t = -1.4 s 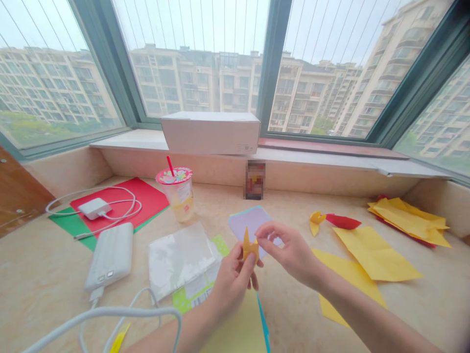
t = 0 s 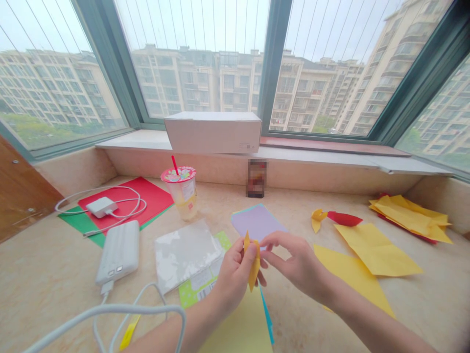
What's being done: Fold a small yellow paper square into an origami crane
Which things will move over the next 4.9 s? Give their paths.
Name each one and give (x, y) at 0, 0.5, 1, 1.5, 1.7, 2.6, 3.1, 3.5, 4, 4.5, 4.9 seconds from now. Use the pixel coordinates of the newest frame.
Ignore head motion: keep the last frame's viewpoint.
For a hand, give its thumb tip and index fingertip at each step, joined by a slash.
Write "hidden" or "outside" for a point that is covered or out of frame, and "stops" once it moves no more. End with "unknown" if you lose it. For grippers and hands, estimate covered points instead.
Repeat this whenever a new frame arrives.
yellow origami crane: (253, 258) (261, 267) (253, 257) (259, 266) (264, 276) (270, 283) (269, 281) stops
left hand: (257, 242)/(261, 251) (263, 250)/(264, 270) (252, 239)/(254, 256) (265, 250)/(265, 261) (270, 258)/(270, 268) (275, 265)/(275, 275) (274, 263)/(274, 273) (276, 267)/(275, 274) (275, 267)/(272, 270) (276, 273)/(274, 276) (274, 274)/(274, 279)
right hand: (264, 253)/(260, 253) (266, 257)/(260, 257) (265, 195)/(256, 196) (274, 264)/(272, 265) (274, 268)/(270, 266) (280, 272)/(279, 269) (282, 275)/(275, 272) (283, 273)/(278, 271) (281, 276)/(278, 275) (285, 275)/(282, 276) (286, 277)/(284, 278)

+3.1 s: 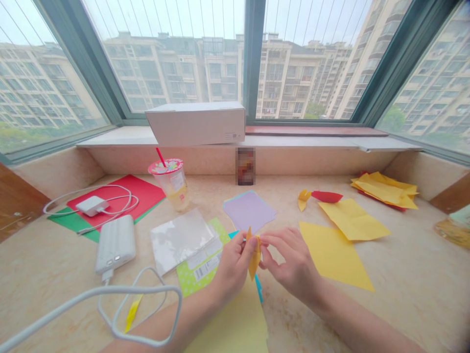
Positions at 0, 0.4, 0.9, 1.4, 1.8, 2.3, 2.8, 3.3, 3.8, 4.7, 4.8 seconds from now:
yellow origami crane: (255, 253) (256, 253) (255, 251) (257, 253) (257, 252) (254, 247) (249, 247) (252, 244) (251, 243) (257, 234) (259, 235)
left hand: (259, 238)/(260, 247) (260, 241)/(261, 248) (258, 240)/(258, 245) (260, 245)/(259, 250) (259, 247)/(260, 252) (262, 247)/(264, 256) (262, 244)/(263, 258) (262, 242)/(261, 249) (252, 230)/(257, 229) (262, 242)/(263, 238) (262, 244)/(263, 238)
right hand: (266, 247)/(260, 245) (267, 246)/(262, 244) (264, 248)/(261, 247) (268, 246)/(265, 247) (269, 248)/(267, 249) (271, 250)/(270, 247) (271, 249)/(268, 242) (265, 245)/(267, 255) (257, 252)/(256, 236) (266, 243)/(260, 237) (266, 244)/(261, 235)

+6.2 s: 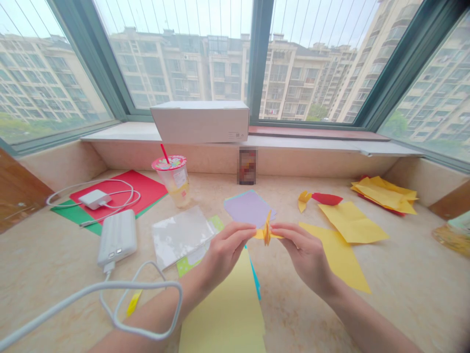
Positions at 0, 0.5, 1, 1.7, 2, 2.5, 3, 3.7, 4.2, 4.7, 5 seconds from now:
yellow origami crane: (267, 232) (268, 233) (268, 233) (270, 236) (270, 236) (271, 235) (260, 239) (262, 241) (261, 244) (258, 247) (259, 248)
left hand: (247, 239)/(257, 235) (244, 240)/(258, 236) (242, 243)/(257, 235) (244, 242)/(260, 237) (244, 243)/(259, 238) (248, 244)/(259, 236) (257, 236)/(254, 239) (255, 239)/(256, 244) (258, 245)/(265, 242) (254, 249)/(264, 254) (252, 250)/(264, 260)
right hand: (280, 238)/(271, 234) (283, 238)/(275, 235) (287, 238)/(277, 235) (286, 241)/(278, 240) (286, 241)/(278, 241) (284, 238)/(279, 240) (278, 245)/(264, 243) (267, 239)/(262, 241) (265, 244)/(259, 242) (264, 247)/(258, 254) (266, 247)/(263, 258)

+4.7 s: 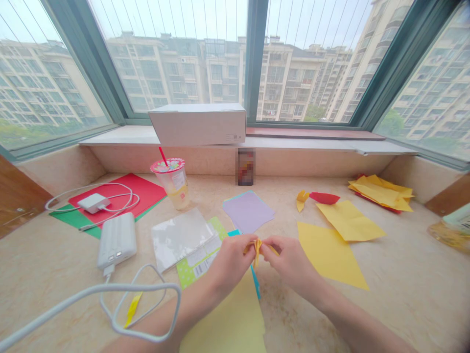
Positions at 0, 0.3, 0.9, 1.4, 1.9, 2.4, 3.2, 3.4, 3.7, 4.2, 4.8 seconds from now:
yellow origami crane: (257, 247) (257, 248) (267, 233) (258, 234) (259, 232) (266, 242) (263, 249) (264, 250) (265, 253) stops
left hand: (253, 249)/(263, 254) (251, 250)/(263, 260) (261, 240)/(258, 220) (262, 238)/(260, 225) (253, 228)/(256, 219) (260, 244)/(262, 244) (256, 249)/(261, 250) (260, 250)/(263, 249) (260, 249)/(263, 253) (261, 249)/(262, 255) (262, 252)/(263, 255)
right hand: (263, 246)/(257, 254) (265, 246)/(262, 258) (273, 229)/(273, 226) (268, 239)/(262, 242) (274, 252)/(258, 251) (272, 242)/(268, 243) (269, 251)/(265, 254) (268, 251)/(263, 254) (266, 251)/(263, 257) (266, 251)/(264, 258) (268, 251)/(267, 259)

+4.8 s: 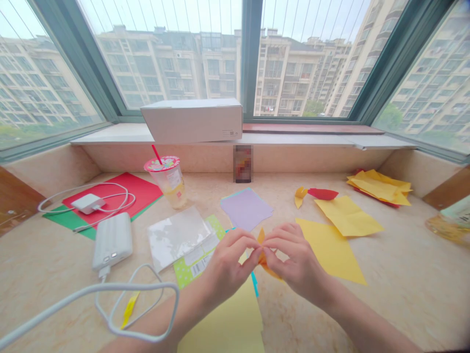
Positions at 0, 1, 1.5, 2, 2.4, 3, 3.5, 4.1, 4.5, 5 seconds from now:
yellow origami crane: (262, 254) (237, 220) (238, 222) (235, 219) (239, 221) (264, 240) (265, 244) (260, 232) (258, 234) (258, 238)
left hand: (259, 250)/(260, 253) (230, 216)/(232, 221) (232, 217)/(234, 222) (229, 216)/(232, 220) (238, 224)/(240, 226) (239, 227)/(243, 220) (262, 246)/(265, 236) (256, 233)/(258, 239) (255, 233)/(257, 239) (252, 238)/(256, 244)
right hand: (265, 249)/(264, 257) (252, 187)/(250, 190) (252, 187)/(251, 191) (254, 195)/(247, 195) (246, 239)/(241, 234) (272, 237)/(270, 241) (269, 238)/(267, 242) (273, 226)/(267, 228) (269, 230)/(266, 238) (271, 233)/(268, 238)

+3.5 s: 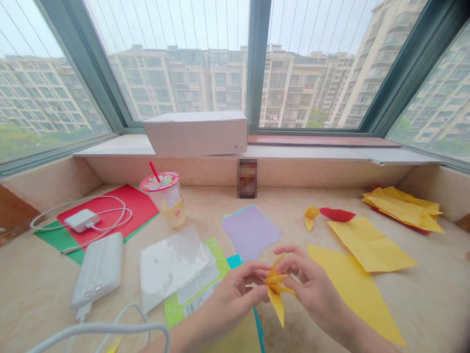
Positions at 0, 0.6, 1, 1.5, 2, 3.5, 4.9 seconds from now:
yellow origami crane: (275, 284) (268, 268) (266, 270) (266, 273) (267, 278) (261, 273) (260, 269)
left hand: (271, 290)/(275, 273) (264, 270)/(266, 275) (262, 270)/(264, 276) (259, 275)/(263, 281) (259, 281)/(266, 284) (252, 271)/(256, 272) (251, 266)/(254, 270)
right hand: (278, 276)/(276, 281) (284, 261)/(276, 262) (279, 267)/(275, 275) (281, 269)/(278, 275) (276, 282)/(271, 281) (269, 278)/(265, 279) (274, 271)/(271, 275)

